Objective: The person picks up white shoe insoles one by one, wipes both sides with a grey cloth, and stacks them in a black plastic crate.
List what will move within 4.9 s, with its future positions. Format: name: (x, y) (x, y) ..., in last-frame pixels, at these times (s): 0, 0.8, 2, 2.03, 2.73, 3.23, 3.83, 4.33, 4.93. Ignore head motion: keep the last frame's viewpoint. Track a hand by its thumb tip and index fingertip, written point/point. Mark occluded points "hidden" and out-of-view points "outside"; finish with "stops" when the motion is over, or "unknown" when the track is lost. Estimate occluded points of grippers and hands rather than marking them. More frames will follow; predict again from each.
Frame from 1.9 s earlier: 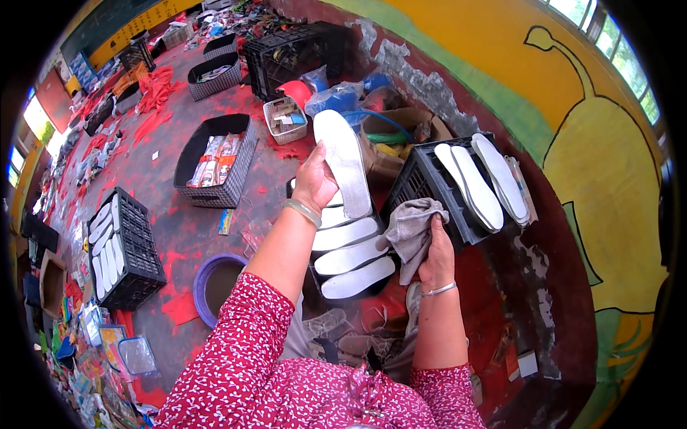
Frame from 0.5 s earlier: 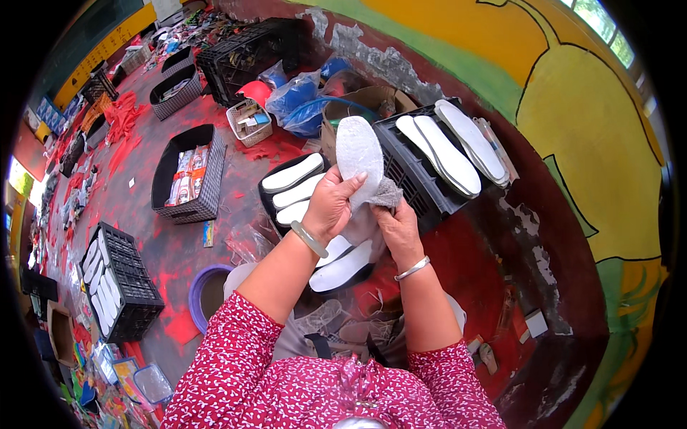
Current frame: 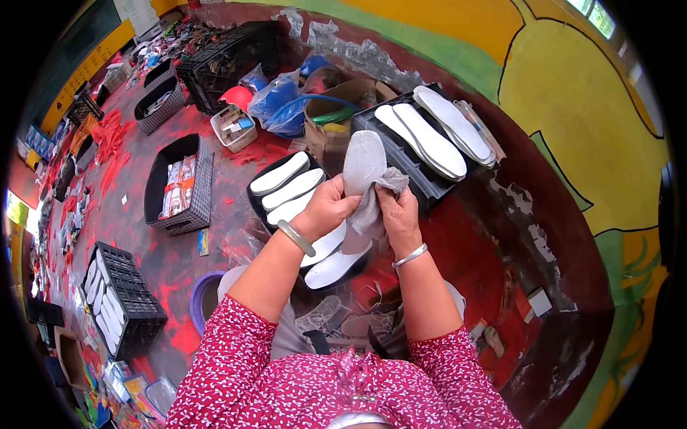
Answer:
white shoe insole: (363, 182) (361, 225) (292, 161) (289, 162) (347, 179) (346, 188) (347, 195) (346, 197) (306, 169)
grey cloth: (384, 191) (384, 182) (366, 213) (365, 212) (372, 242) (367, 243) (366, 243) (366, 247) (355, 253)
left hand: (363, 197)/(369, 184) (367, 202)/(377, 194) (276, 146)/(280, 142) (277, 147)/(281, 142) (344, 170)/(351, 166) (329, 161)/(345, 157) (348, 186)/(358, 160) (353, 184)/(352, 163) (297, 150)/(301, 142)
right hand: (377, 183)/(376, 179) (397, 170)/(393, 163) (367, 221)/(358, 204) (368, 221)/(357, 205) (358, 206)/(357, 206) (355, 210)/(352, 218) (356, 210)/(349, 211) (351, 215)/(348, 220) (340, 221)/(336, 228)

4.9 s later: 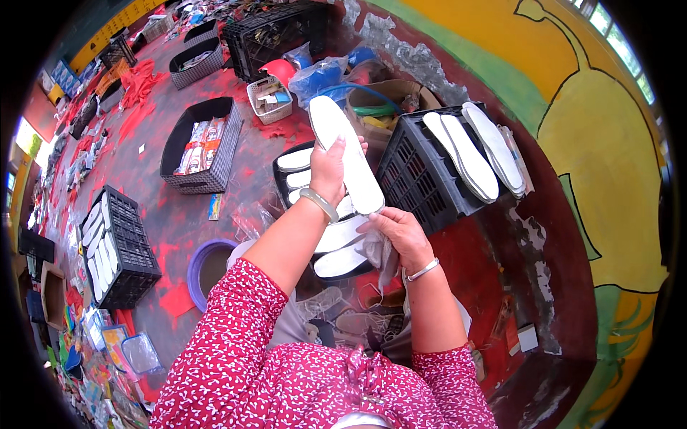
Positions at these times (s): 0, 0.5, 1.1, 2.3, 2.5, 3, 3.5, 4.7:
white shoe insole: (348, 156) (356, 159) (350, 160) (357, 156) (352, 156) (372, 170) (392, 171) (360, 162)
grey cloth: (379, 250) (383, 246) (384, 247) (420, 209) (395, 213) (426, 200) (415, 190) (364, 196)
left hand: (342, 134)/(346, 128) (346, 134)/(347, 119) (336, 127)/(338, 108) (338, 135)/(368, 143) (319, 129)/(365, 136) (362, 142)/(391, 152) (376, 161)/(406, 167) (340, 143)/(372, 139)
right hand: (371, 215)/(365, 222) (389, 206)/(381, 212) (392, 208)/(382, 212) (391, 216)/(378, 193) (375, 220)/(370, 197) (458, 191)/(449, 173) (385, 210)/(393, 178) (360, 213)/(362, 184)

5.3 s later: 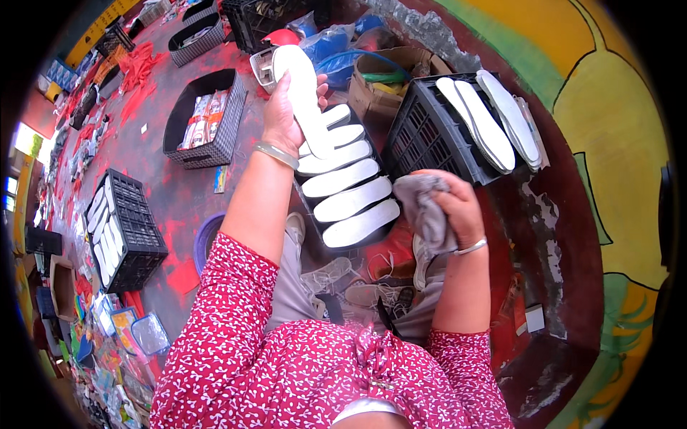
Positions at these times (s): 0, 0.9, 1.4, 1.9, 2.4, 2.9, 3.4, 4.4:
white shoe insole: (304, 100) (375, 114) (400, 125) (363, 135) (338, 174) (339, 172) (348, 169) (348, 169)
grey cloth: (423, 209) (385, 233) (425, 202) (430, 209) (417, 225) (412, 224) (411, 226) (415, 233)
left hand: (289, 73)/(313, 71) (334, 100)/(359, 98) (366, 125)/(375, 122) (341, 140)/(344, 136) (333, 187)/(333, 184) (335, 187)/(336, 185) (336, 188)/(338, 189) (363, 197)/(352, 180)
right hand: (433, 193)/(419, 175) (391, 181)/(373, 185) (446, 164)/(436, 162) (452, 165)/(441, 162) (432, 174)/(419, 174) (425, 176)/(411, 177) (423, 178)/(410, 179) (427, 184)/(412, 185)

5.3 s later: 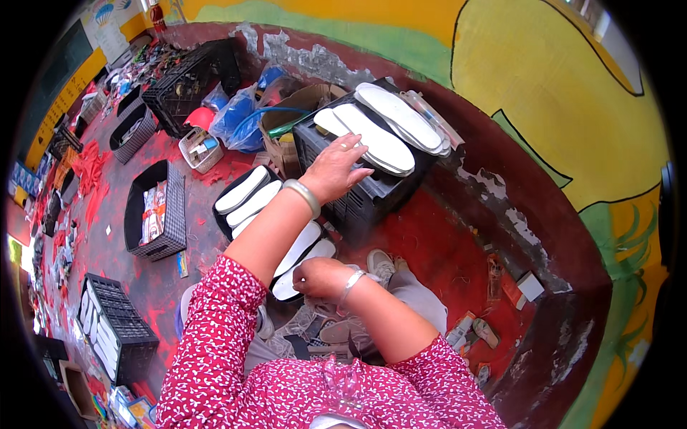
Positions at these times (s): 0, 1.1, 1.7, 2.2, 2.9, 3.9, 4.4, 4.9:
grey cloth: hidden (331, 302) (325, 270) (309, 269) (338, 252) (304, 209) (340, 206) (321, 224)
white shoe insole: (370, 140) (347, 87) (269, 226) (279, 231) (293, 251) (298, 273) (304, 261) (303, 235)
left hand: (365, 171)/(364, 147) (331, 101)/(339, 84) (245, 195)/(255, 187) (259, 197)/(278, 190) (290, 224)/(310, 228) (309, 247)/(319, 216) (303, 260)/(320, 234) (301, 223)/(313, 209)
right hand: (299, 287)/(299, 286) (298, 268)/(300, 266) (305, 231)/(300, 230) (290, 232)/(286, 237) (324, 206)/(315, 212) (306, 206)/(305, 187) (355, 176)/(342, 189) (319, 193)/(314, 189)

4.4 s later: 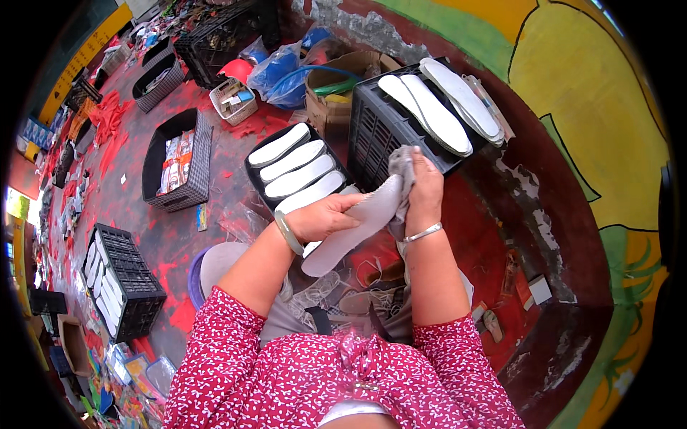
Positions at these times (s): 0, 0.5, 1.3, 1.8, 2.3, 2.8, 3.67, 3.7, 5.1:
grey cloth: (401, 174) (383, 189) (354, 186) (354, 203) (372, 198) (437, 188) (360, 170) (365, 176) (341, 207)
white shoe insole: (357, 225) (361, 198) (334, 183) (297, 172) (305, 184) (318, 180) (345, 196) (344, 184) (287, 167)
left hand: (358, 224)/(377, 200) (364, 185)/(375, 173) (297, 127)/(315, 137) (237, 125)/(257, 123) (353, 195)/(350, 171) (332, 179)/(331, 180) (345, 157)/(352, 158) (341, 154)/(348, 157) (241, 120)/(256, 114)
right hand: (422, 147)/(406, 157) (387, 157)/(380, 152) (342, 185)/(347, 185) (341, 203)/(346, 200) (370, 204)/(382, 201) (429, 170)/(423, 174) (374, 162)/(363, 156) (375, 161)/(363, 157) (331, 206)/(333, 200)

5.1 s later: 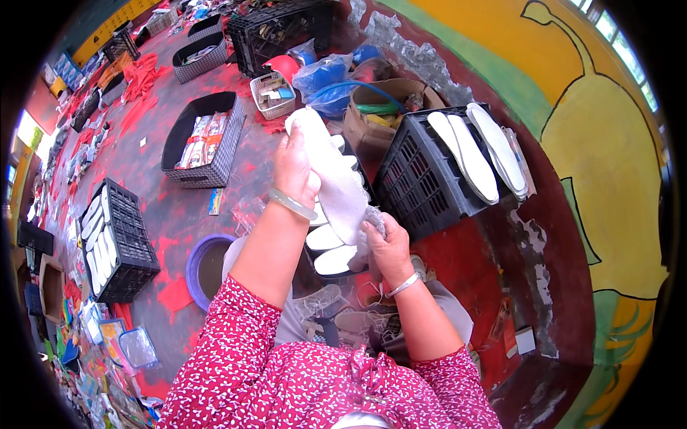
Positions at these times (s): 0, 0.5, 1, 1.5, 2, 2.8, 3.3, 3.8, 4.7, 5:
grey cloth: (371, 227) (386, 230) (381, 231) (403, 229) (381, 220) (380, 208) (425, 187) (348, 243) (459, 208) (401, 191)
white shoe insole: (331, 177) (358, 168) (345, 163) (356, 177) (354, 198) (378, 235) (388, 244) (369, 182) (396, 240) (381, 242)
left hand: (298, 120)/(312, 118) (347, 148)/(359, 146) (329, 145)/(338, 141) (346, 147)/(361, 137) (348, 161)/(366, 161) (381, 191)/(409, 190) (397, 212)/(412, 198) (360, 165)/(375, 148) (402, 217)/(416, 203) (392, 203)/(401, 186)
right hand: (363, 224)/(365, 219) (381, 215)/(380, 214) (374, 222)/(373, 217) (428, 201)/(414, 195) (387, 226)/(390, 207) (388, 218)/(391, 202) (431, 195)/(435, 179) (359, 249)/(354, 232) (470, 193)/(478, 180) (410, 209)/(408, 184)

